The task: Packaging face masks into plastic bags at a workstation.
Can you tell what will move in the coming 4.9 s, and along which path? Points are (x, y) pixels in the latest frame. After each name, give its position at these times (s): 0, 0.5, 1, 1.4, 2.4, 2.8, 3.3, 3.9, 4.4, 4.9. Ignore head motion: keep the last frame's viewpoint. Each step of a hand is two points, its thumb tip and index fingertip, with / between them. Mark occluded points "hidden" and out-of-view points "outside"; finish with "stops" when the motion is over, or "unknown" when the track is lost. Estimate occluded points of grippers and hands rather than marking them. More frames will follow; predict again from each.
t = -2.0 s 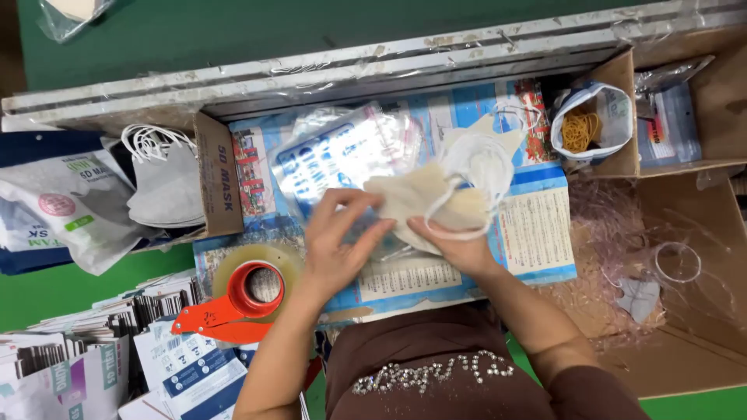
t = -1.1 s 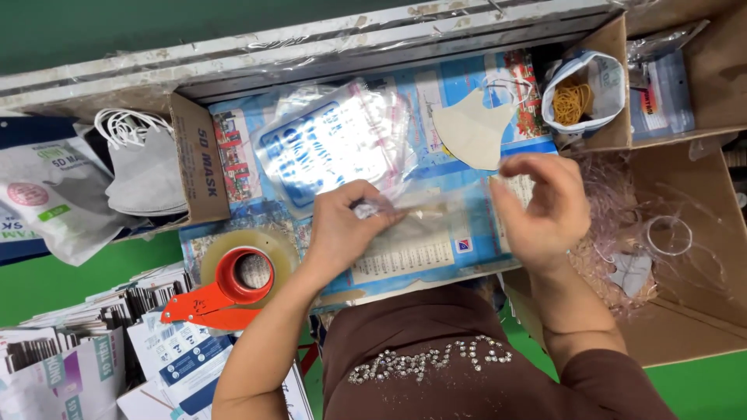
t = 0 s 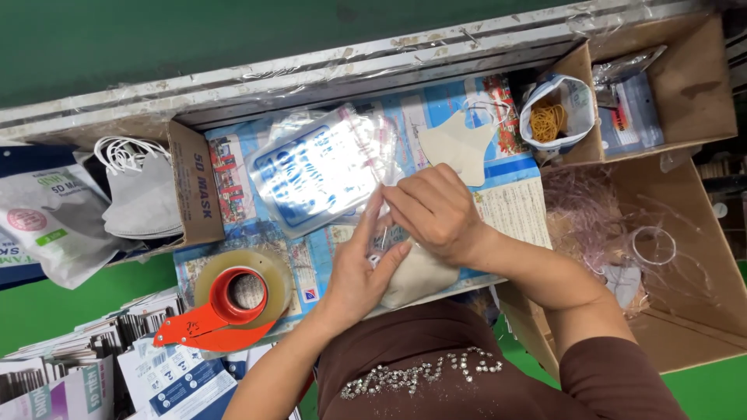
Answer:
stack of cream face masks: (414, 268) (411, 232) (475, 262) (446, 284) (161, 71) outside outside outside hidden hidden
clear plastic bag: (406, 257) (407, 230) (463, 255) (436, 287) (161, 90) outside outside outside hidden hidden
pile of printed plastic bags: (323, 167) (323, 167) (323, 167) (323, 167) (307, 176) (295, 184) (317, 183) stops
left hand: (409, 245)/(378, 183) (372, 224)/(376, 197) (399, 242)/(411, 214) (362, 267)/(377, 263) (317, 216)/(276, 160) (281, 212)/(303, 179) (387, 243)/(405, 220) (475, 285)/(481, 280) (470, 287)/(479, 282) (468, 286)/(478, 281)
right hand: (393, 204)/(385, 182) (643, 220)/(631, 222) (481, 236)/(470, 214) (465, 250)/(460, 249) (384, 179)/(383, 153) (316, 167)/(311, 132) (405, 65)/(416, 36) (430, 75)/(443, 45) (372, 36)/outside outside

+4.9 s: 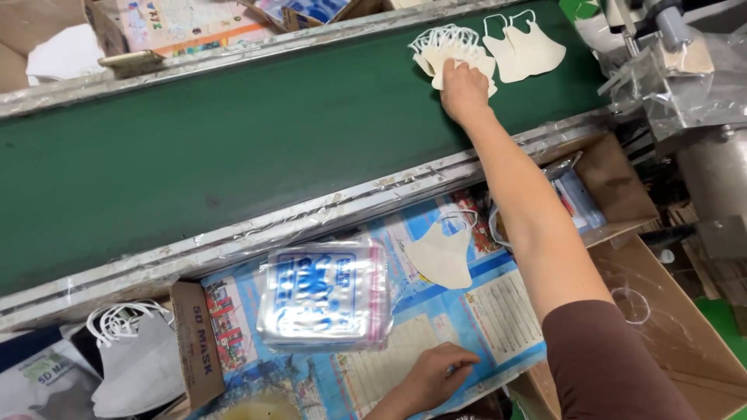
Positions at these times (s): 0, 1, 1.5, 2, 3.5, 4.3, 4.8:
stack of cream face masks: (453, 61) (462, 340) (402, 362) (413, 345) (386, 291) (400, 408) (397, 397)
clear plastic bag: hidden hidden hidden hidden (297, 273) outside (398, 404)
left hand: (467, 367)/(475, 359) (368, 387)/(359, 319) (400, 369)/(384, 333) (408, 387)/(407, 365) (327, 300)/(325, 293) (424, 379)/(418, 357) (409, 370)/(392, 348)
right hand: (445, 86)/(456, 62) (459, 363)/(427, 313) (409, 359)/(404, 330) (423, 366)/(417, 325) (388, 311)/(381, 291) (398, 392)/(383, 373) (407, 375)/(389, 361)

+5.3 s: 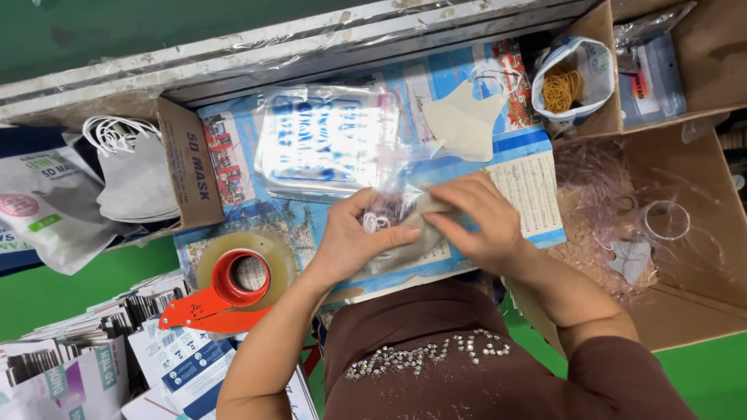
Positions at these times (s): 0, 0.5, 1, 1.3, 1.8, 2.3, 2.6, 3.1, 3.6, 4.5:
stack of cream face masks: (409, 236) (411, 259) (410, 237) (444, 252) (437, 264) (450, 269) (451, 255) outside outside outside
clear plastic bag: (405, 222) (402, 246) (404, 229) (438, 242) (431, 257) (442, 270) (440, 254) outside outside outside
left hand: (410, 232)/(403, 211) (413, 245)/(397, 180) (387, 219)/(395, 195) (399, 213)/(418, 203) (383, 235)/(403, 220) (372, 255)/(384, 260) (385, 258)/(376, 253) (253, 77)/(233, 59) (471, 239)/(477, 233) (467, 235)/(471, 230)
right hand: (435, 220)/(448, 193) (405, 194)/(404, 172) (709, 205)/(704, 211) (563, 254)/(568, 251) (457, 233)/(450, 227) (477, 248)/(468, 248) (469, 233)/(470, 223) (479, 150)/(475, 138) (431, 9)/outside outside

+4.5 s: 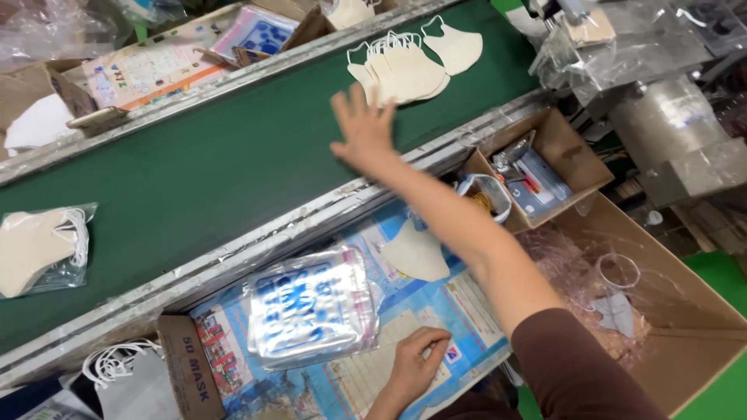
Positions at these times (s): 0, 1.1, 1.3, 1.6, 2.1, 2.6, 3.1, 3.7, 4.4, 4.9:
stack of cream face masks: (399, 72) (378, 320) (420, 323) (386, 318) (396, 345) (376, 261) (365, 273) (404, 328) (377, 330) (381, 344)
clear plastic bag: hidden hidden hidden hidden hidden hidden (278, 275) (353, 346) (387, 324) (375, 336)
left hand: (444, 343)/(446, 337) (383, 335)/(355, 306) (369, 355)/(348, 308) (393, 366)/(386, 331) (408, 362)/(394, 337) (326, 304)/(319, 293) (302, 295)/(299, 292) (357, 343)/(330, 317) (387, 340)/(374, 328) (373, 336)/(364, 328)
right hand: (335, 147)/(334, 95) (397, 339)/(383, 288) (416, 344)/(393, 306) (409, 340)/(401, 309) (403, 344)/(391, 312) (367, 306)/(363, 286) (364, 295)/(363, 274) (395, 343)/(382, 334) (401, 344)/(391, 333) (386, 319)/(379, 307)

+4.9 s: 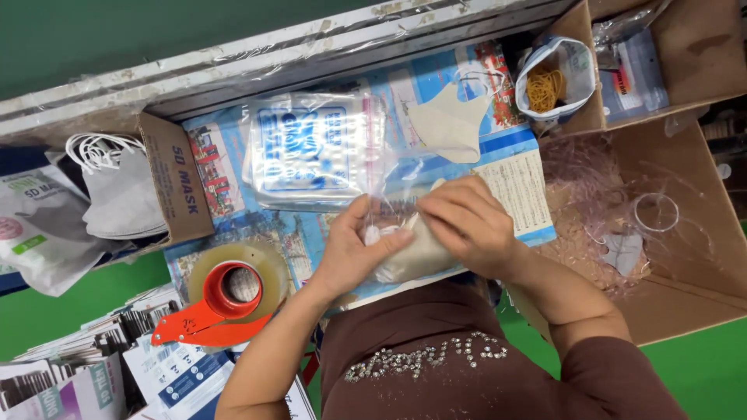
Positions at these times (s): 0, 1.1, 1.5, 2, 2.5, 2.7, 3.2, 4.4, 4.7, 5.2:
stack of cream face masks: (414, 245) (418, 236) (445, 258) (441, 279) (407, 206) outside outside stops
clear plastic bag: (406, 228) (414, 224) (438, 247) (437, 276) (401, 203) outside outside stops
left hand: (404, 225)/(395, 213) (394, 217)/(409, 202) (408, 226)/(429, 216) (372, 255)/(384, 255) (357, 209)/(355, 201) (239, 69)/(221, 58) (447, 197)/(451, 188) (458, 205)/(454, 195) (463, 205)/(456, 189) (462, 204)/(466, 197)
right hand: (428, 217)/(428, 204) (667, 222)/(655, 231) (519, 219)/(516, 208) (484, 232)/(480, 233) (485, 160)/(489, 145) (455, 158)/(456, 146) (432, 164)/(435, 156) (454, 151)/(457, 141) (488, 115)/(494, 104) (372, 42)/outside

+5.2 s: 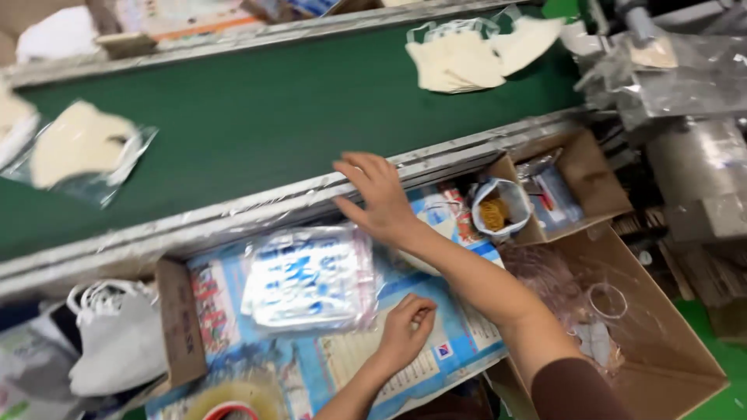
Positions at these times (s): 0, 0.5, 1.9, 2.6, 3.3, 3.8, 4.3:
stack of cream face masks: (455, 61) (438, 42) (402, 334) (430, 369) (367, 257) (404, 298) (423, 360)
clear plastic bag: hidden hidden hidden hidden (284, 268) (368, 339) hidden
left hand: (433, 315)/(434, 308) (436, 309)/(436, 305) (416, 364)/(405, 334) (420, 389)/(419, 361) (314, 276)/(313, 274) (374, 342)/(371, 330) (437, 367)/(434, 346)
right hand: (339, 197)/(341, 165) (417, 85)/(435, 50) (415, 349)/(407, 303) (416, 354)/(405, 325) (362, 292)/(359, 275) (390, 319)/(378, 302) (407, 374)/(391, 346)

